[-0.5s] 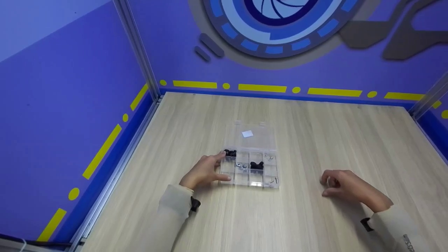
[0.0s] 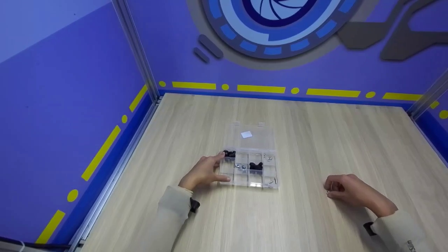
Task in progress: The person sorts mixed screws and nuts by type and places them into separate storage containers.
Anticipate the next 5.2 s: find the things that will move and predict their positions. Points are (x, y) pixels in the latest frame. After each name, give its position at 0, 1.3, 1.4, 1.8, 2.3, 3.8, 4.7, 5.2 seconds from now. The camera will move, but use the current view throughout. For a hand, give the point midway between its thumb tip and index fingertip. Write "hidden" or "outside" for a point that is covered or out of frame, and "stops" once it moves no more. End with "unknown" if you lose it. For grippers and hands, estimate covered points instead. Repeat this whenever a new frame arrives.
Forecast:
small silver screw: (327, 191) (320, 173) (316, 171) (297, 157) (278, 148) hidden hidden hidden
right hand: (328, 195) (322, 177) (319, 173) (300, 161) (282, 153) (274, 162) (270, 165) (271, 164)

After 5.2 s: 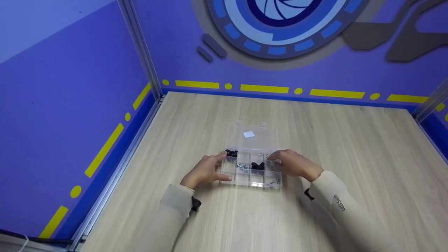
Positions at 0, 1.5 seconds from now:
right hand: (273, 165) (280, 149)

